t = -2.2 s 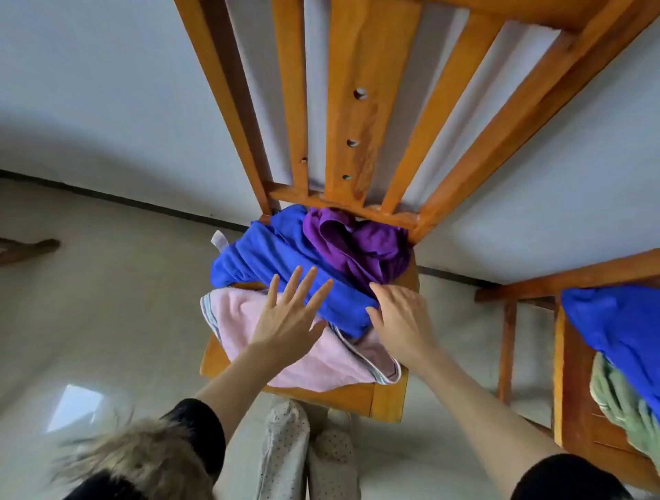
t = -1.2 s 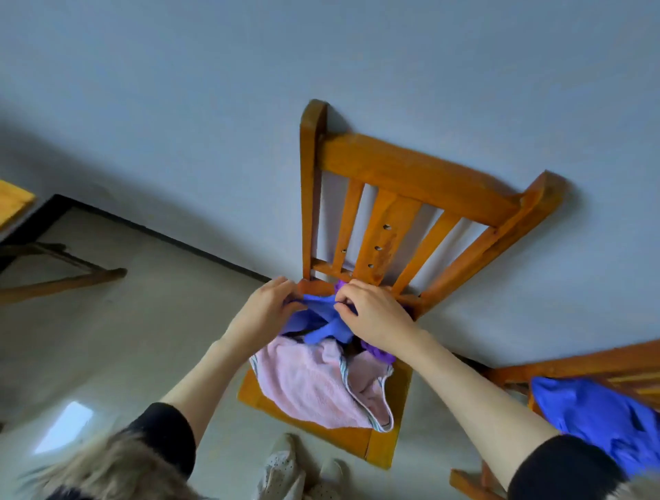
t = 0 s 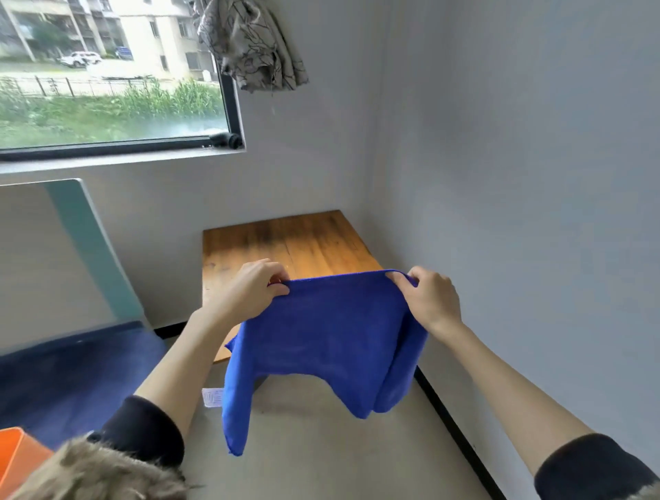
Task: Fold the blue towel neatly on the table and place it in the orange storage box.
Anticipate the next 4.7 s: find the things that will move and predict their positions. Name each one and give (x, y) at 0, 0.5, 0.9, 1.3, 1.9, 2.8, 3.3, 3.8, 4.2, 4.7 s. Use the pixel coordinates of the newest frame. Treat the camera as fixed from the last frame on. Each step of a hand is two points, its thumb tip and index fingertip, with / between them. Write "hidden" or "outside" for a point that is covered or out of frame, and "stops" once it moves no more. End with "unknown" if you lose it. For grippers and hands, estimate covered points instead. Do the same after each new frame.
blue towel: (325, 335) (312, 304) (295, 279) (292, 276) (291, 279) (288, 285) (283, 278) (284, 280) (277, 279) (278, 281)
left hand: (284, 286)/(284, 287) (251, 267)/(247, 269) (253, 248)/(244, 252) (248, 239)/(248, 242) (238, 273)/(237, 268) (236, 271)/(234, 263) (236, 258)/(232, 257) (246, 285)/(241, 274) (234, 279)/(230, 264) (247, 288)/(242, 273)
right hand: (391, 268)/(415, 293) (357, 245)/(354, 249) (341, 226)/(346, 232) (328, 224)/(333, 228) (295, 261)/(298, 255) (277, 285)/(281, 271) (275, 280)/(282, 270) (262, 276)/(268, 266) (254, 265)/(257, 258) (290, 280)/(301, 267)

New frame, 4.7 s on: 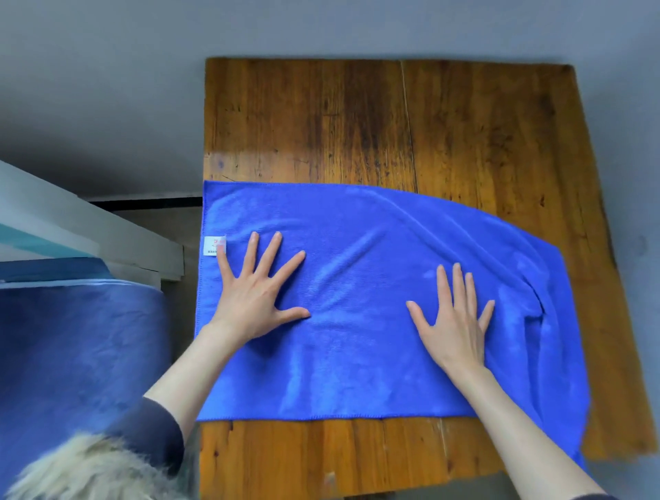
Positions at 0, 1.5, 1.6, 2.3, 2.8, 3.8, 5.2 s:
blue towel: (384, 309) (433, 307) (437, 306) (435, 306) (458, 308) (446, 308) (393, 295)
left hand: (308, 309)/(298, 249) (535, 334)/(534, 285) (531, 339)/(530, 284) (523, 325)/(520, 289) (517, 325)/(519, 290) (542, 258)/(547, 257) (481, 342)/(465, 315)
right hand: (409, 304)/(441, 267) (621, 306)/(625, 303) (631, 301)/(632, 305) (597, 295)/(585, 311) outside (601, 354)/(627, 328) (531, 238)/(518, 229)

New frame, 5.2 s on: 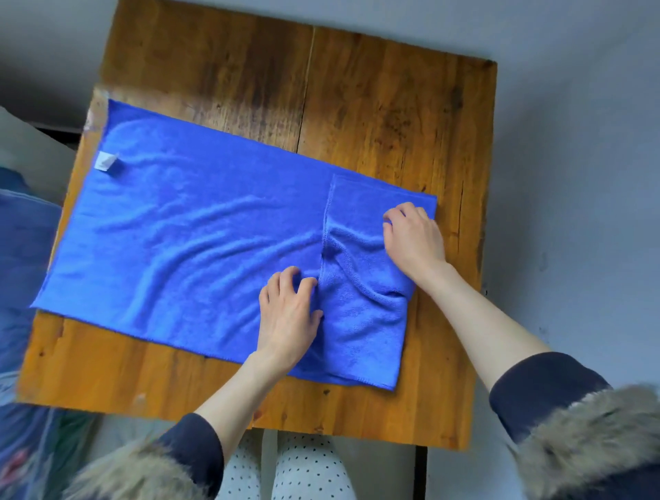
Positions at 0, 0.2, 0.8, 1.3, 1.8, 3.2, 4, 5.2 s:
blue towel: (237, 245) (234, 247) (226, 250) (155, 264) (127, 237) (243, 313) (256, 315) (171, 142)
left hand: (317, 309)/(311, 282) (316, 315)/(304, 309) (295, 306)/(291, 316) (87, 275)/(89, 280) (16, 260)/(22, 262) (141, 216)/(172, 190) (164, 201)/(163, 200) outside
right hand: (389, 219)/(387, 212) (356, 201)/(352, 176) (338, 188)/(338, 187) (156, 99)/(156, 100) (78, 68)/(83, 77) (325, 272)/(342, 264) (356, 214)/(361, 216) (447, 31)/(446, 22)

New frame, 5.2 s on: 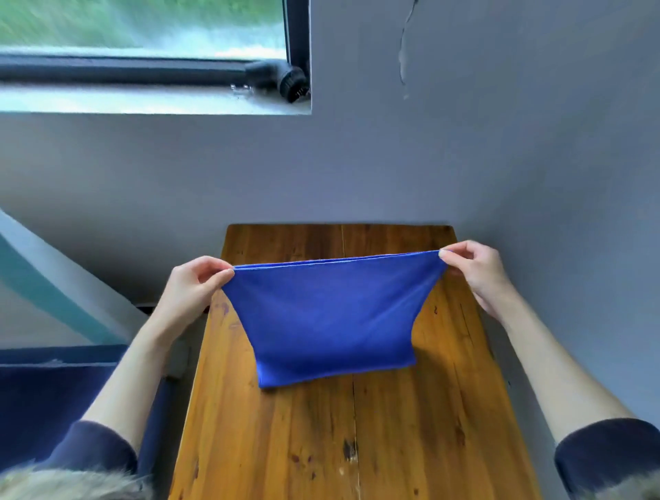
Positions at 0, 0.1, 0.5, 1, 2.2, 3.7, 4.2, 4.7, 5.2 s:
blue towel: (335, 314) (330, 285) (318, 246) (319, 294) (334, 393) (331, 375) (331, 378) stops
left hand: (230, 270)/(235, 274) (217, 249)/(223, 252) (180, 202)/(185, 195) (195, 226)/(200, 227) (243, 394)/(247, 400) (266, 341)/(256, 331) (321, 375)/(315, 347) (279, 365)/(277, 346) (257, 382)/(249, 383)
right hand: (439, 253)/(439, 252) (445, 236)/(445, 234) (454, 182)/(454, 177) (437, 213)/(425, 215) (429, 385)/(424, 387) (388, 337)/(393, 327) (338, 368)/(345, 341) (360, 369)/(370, 344) (325, 400)/(328, 374)

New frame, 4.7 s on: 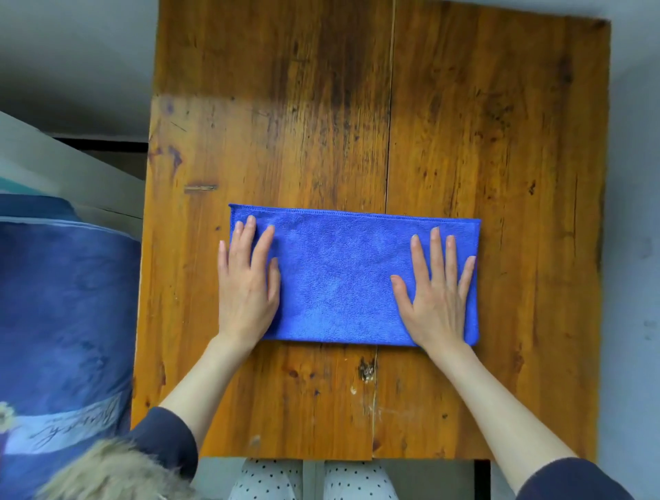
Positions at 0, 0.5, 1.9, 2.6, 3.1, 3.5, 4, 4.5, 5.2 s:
blue towel: (353, 278) (356, 275) (381, 232) (385, 233) (400, 235) (389, 236) (388, 235) (389, 237) (337, 301)
left hand: (271, 259)/(267, 229) (239, 278)/(227, 276) (439, 235)/(433, 215) (406, 270)/(398, 230) (388, 215)/(393, 185) (391, 222)/(386, 184) (317, 213)/(309, 191) (349, 227)/(337, 212) (279, 304)/(274, 281)
right hand: (395, 273)/(416, 237) (338, 310)/(345, 273) (457, 274)/(437, 269) (445, 256)/(446, 263) (446, 223)/(450, 191) (419, 223)/(438, 188) (466, 222)/(470, 218) (438, 226)/(435, 239) (388, 275)/(383, 252)

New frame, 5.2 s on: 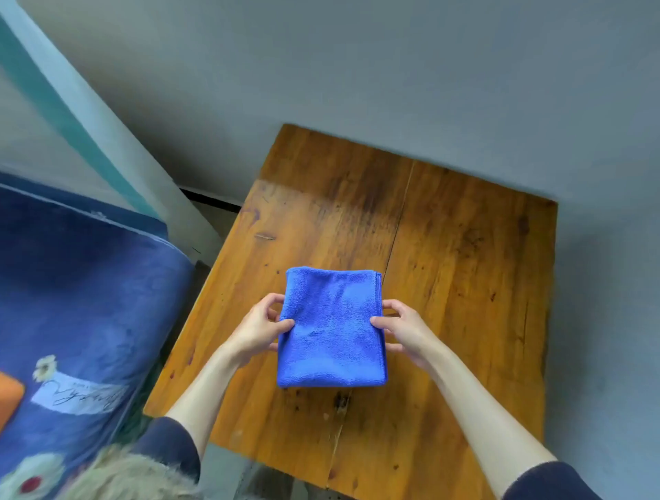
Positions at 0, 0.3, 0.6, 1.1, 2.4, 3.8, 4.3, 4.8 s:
blue towel: (332, 328) (215, 335) outside outside outside outside outside hidden
left hand: (293, 318)/(295, 302) (157, 344)/(156, 318) outside outside outside outside outside outside
right hand: (370, 318)/(370, 304) (258, 313)/(254, 297) outside outside outside outside outside outside

